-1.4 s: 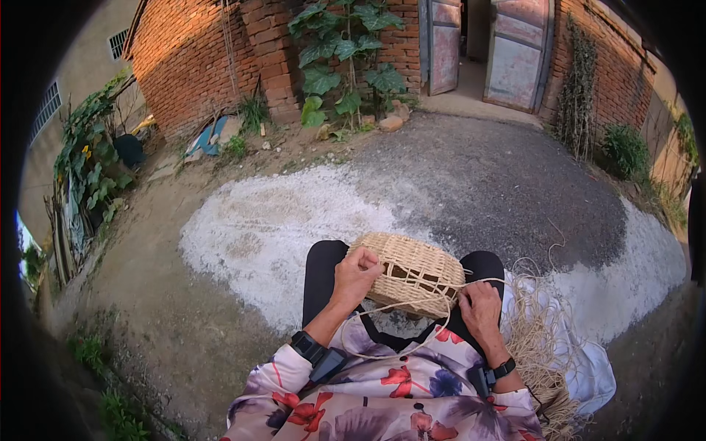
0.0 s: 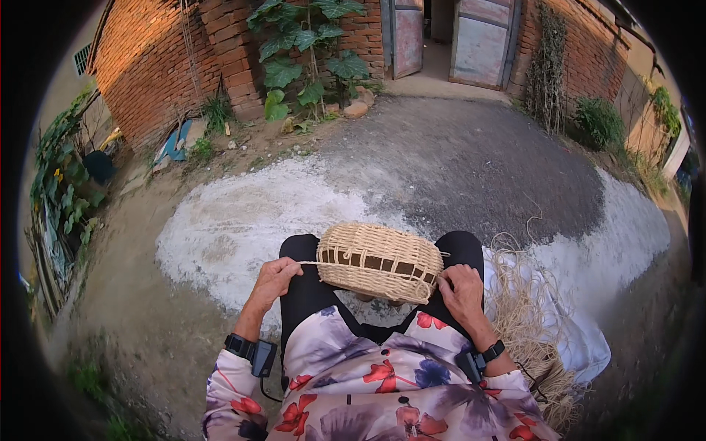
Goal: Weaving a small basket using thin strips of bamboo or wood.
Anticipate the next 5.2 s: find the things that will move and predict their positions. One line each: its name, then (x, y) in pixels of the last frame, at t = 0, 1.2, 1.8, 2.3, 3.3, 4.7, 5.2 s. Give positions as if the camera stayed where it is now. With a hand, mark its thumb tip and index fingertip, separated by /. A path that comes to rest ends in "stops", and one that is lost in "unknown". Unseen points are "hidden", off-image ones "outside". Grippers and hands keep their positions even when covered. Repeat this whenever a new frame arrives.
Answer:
small woven basket: (379, 262) (356, 267) (367, 265) (378, 260) (385, 258) (380, 259) (376, 259)
long thin weaving strip: (314, 263) (289, 266) (259, 268) (294, 242) (305, 246) (329, 257) (323, 268)
left hand: (297, 267)/(299, 274) (249, 263)/(253, 262) (170, 267)/(172, 261) (322, 252)/(330, 255) (344, 251)/(340, 256) (330, 244)/(330, 219) (324, 249)/(320, 233)
right hand: (441, 281)/(445, 281) (401, 301)/(403, 298) (410, 299)/(412, 299) (417, 299)/(420, 298) (413, 298)/(419, 293) (432, 295)/(439, 297) (436, 295)/(442, 298)

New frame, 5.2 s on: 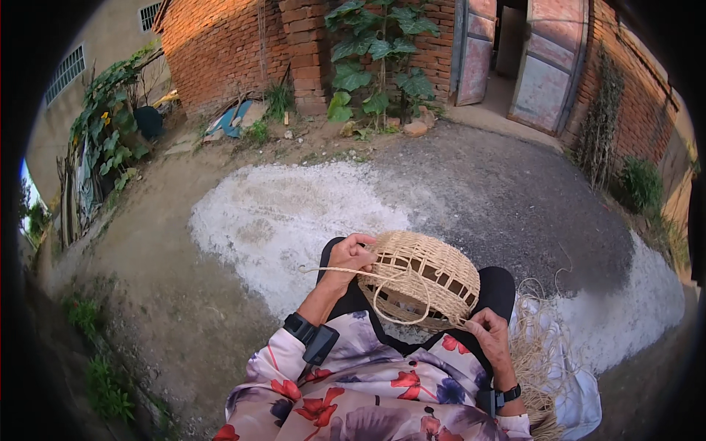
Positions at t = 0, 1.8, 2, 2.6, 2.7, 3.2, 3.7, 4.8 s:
long thin weaving strip: (370, 275) (402, 318) (405, 326) (410, 325) (409, 323) (408, 328) (410, 322) (376, 259)
left hand: (376, 257)/(374, 241) (384, 255)/(383, 245) (391, 255)/(394, 240) (396, 252)/(400, 235) (396, 252)/(401, 234) (392, 253)/(394, 237) (380, 254)/(379, 235) (369, 263)/(368, 262)
right hand: (467, 324)/(472, 327) (407, 255)/(410, 253) (408, 249)/(413, 249) (404, 249)/(411, 246) (403, 248)/(408, 244) (418, 244)/(424, 242) (481, 269)/(481, 275) (489, 288)/(489, 292)

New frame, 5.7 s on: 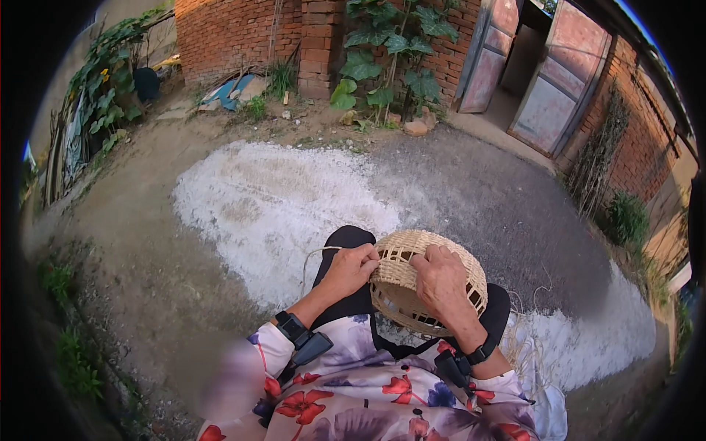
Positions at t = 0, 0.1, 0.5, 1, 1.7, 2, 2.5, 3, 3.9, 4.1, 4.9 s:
small woven basket: (426, 281) (426, 281) (414, 273) (425, 282) (425, 283) (423, 282) (449, 284) (428, 281) (425, 280) stops
long thin weaving strip: (333, 248) (329, 251) (324, 254) (354, 258) (410, 282) (396, 283) (427, 320) (407, 343) (396, 342) (394, 339) (410, 330)
left hand: (375, 263)/(379, 255) (376, 261)/(377, 259) (408, 256)/(414, 258) (429, 288)/(427, 288) (402, 287)/(396, 286) (387, 285)/(380, 283) (436, 269)/(438, 258) (418, 277)/(422, 275) (412, 275)/(411, 275) (411, 275)/(407, 276) (381, 268)/(377, 261)
right hand: (422, 271)/(419, 264) (426, 270)/(423, 264) (477, 277)/(477, 272) (479, 302)/(478, 292) (460, 294)/(454, 284) (454, 293)/(448, 284) (451, 299)/(447, 283) (451, 283)/(452, 287) (428, 278)/(432, 279) (428, 281)/(432, 283) (471, 301)/(475, 294)

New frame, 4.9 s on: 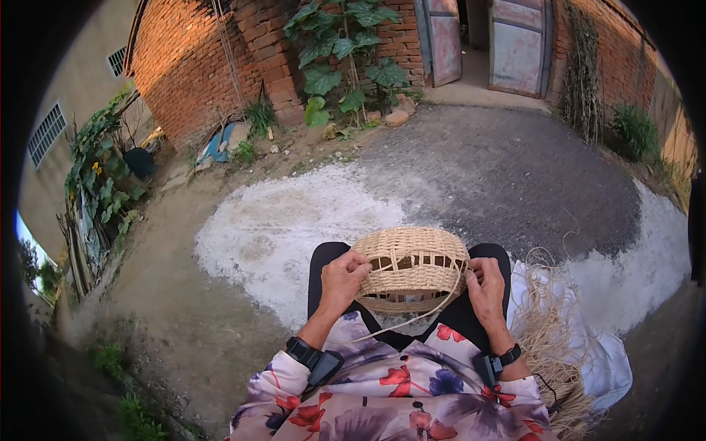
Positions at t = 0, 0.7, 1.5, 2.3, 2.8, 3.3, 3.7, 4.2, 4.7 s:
long thin weaving strip: (414, 319) (413, 316) (420, 318) (329, 279) (291, 300) (311, 293) (318, 295) (311, 296) (383, 300)
left hand: (368, 266)/(363, 261) (359, 265)/(354, 239) (351, 267)/(345, 247) (311, 278)/(310, 274) (232, 326)/(229, 319) (363, 276)/(368, 262) (367, 280)/(366, 276) (419, 269)/(417, 276) (393, 267)/(407, 252)
right hand: (471, 273)/(474, 265) (467, 277)/(470, 268) (470, 273)/(469, 271) (472, 277)/(471, 275) (475, 278)/(475, 276) (406, 275)/(397, 267) (426, 272)/(416, 264) (473, 285)/(473, 281) (418, 279)/(422, 243)

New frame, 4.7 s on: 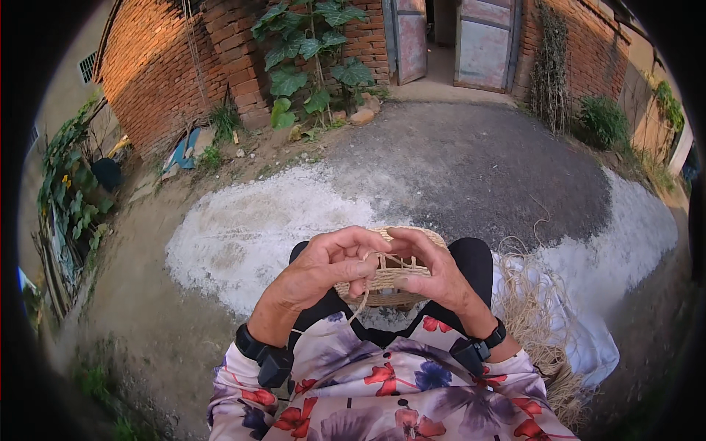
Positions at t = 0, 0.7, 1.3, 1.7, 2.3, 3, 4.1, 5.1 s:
long thin weaving strip: (364, 298) (422, 268) (406, 259) (397, 258) (383, 263) (367, 258) (391, 268) (386, 270)
left hand: (373, 264)/(385, 248) (380, 265)/(387, 249) (375, 277)/(392, 238) (374, 270)/(395, 234) (370, 269)/(382, 228) (333, 250)/(341, 235) (341, 258)/(343, 259) (334, 269)/(326, 239)
right hand: (397, 274)/(398, 238) (426, 266)/(426, 264) (411, 256)/(415, 257) (404, 259)/(400, 254) (386, 261)/(383, 253) (425, 263)/(430, 239) (444, 274)/(443, 271) (440, 277)/(440, 274)

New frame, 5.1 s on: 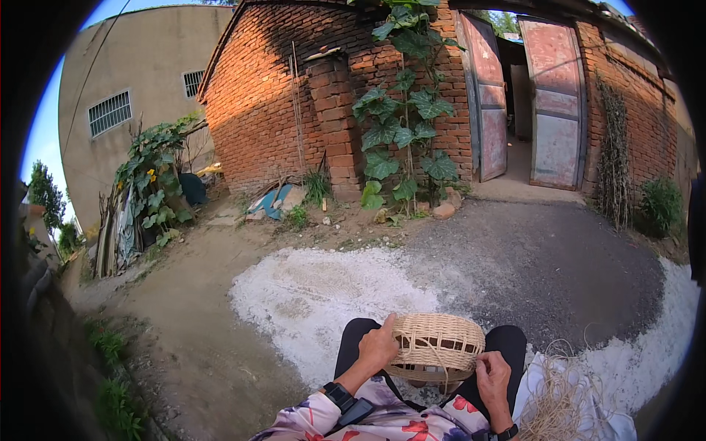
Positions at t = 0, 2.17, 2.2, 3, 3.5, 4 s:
long thin weaving strip: (436, 351) (334, 362) (338, 363) (354, 356) (352, 357) (390, 352)
left hand: (391, 341)/(391, 315) (281, 365)/(278, 357) (277, 370)/(275, 361) (403, 353)/(403, 346) (441, 338)/(444, 343) (420, 342)/(423, 340)
right hand: (481, 362)/(480, 360) (484, 361)/(483, 358) (488, 360)/(487, 357) (431, 356)/(427, 352) (492, 351)/(485, 342) (483, 363)/(478, 352)

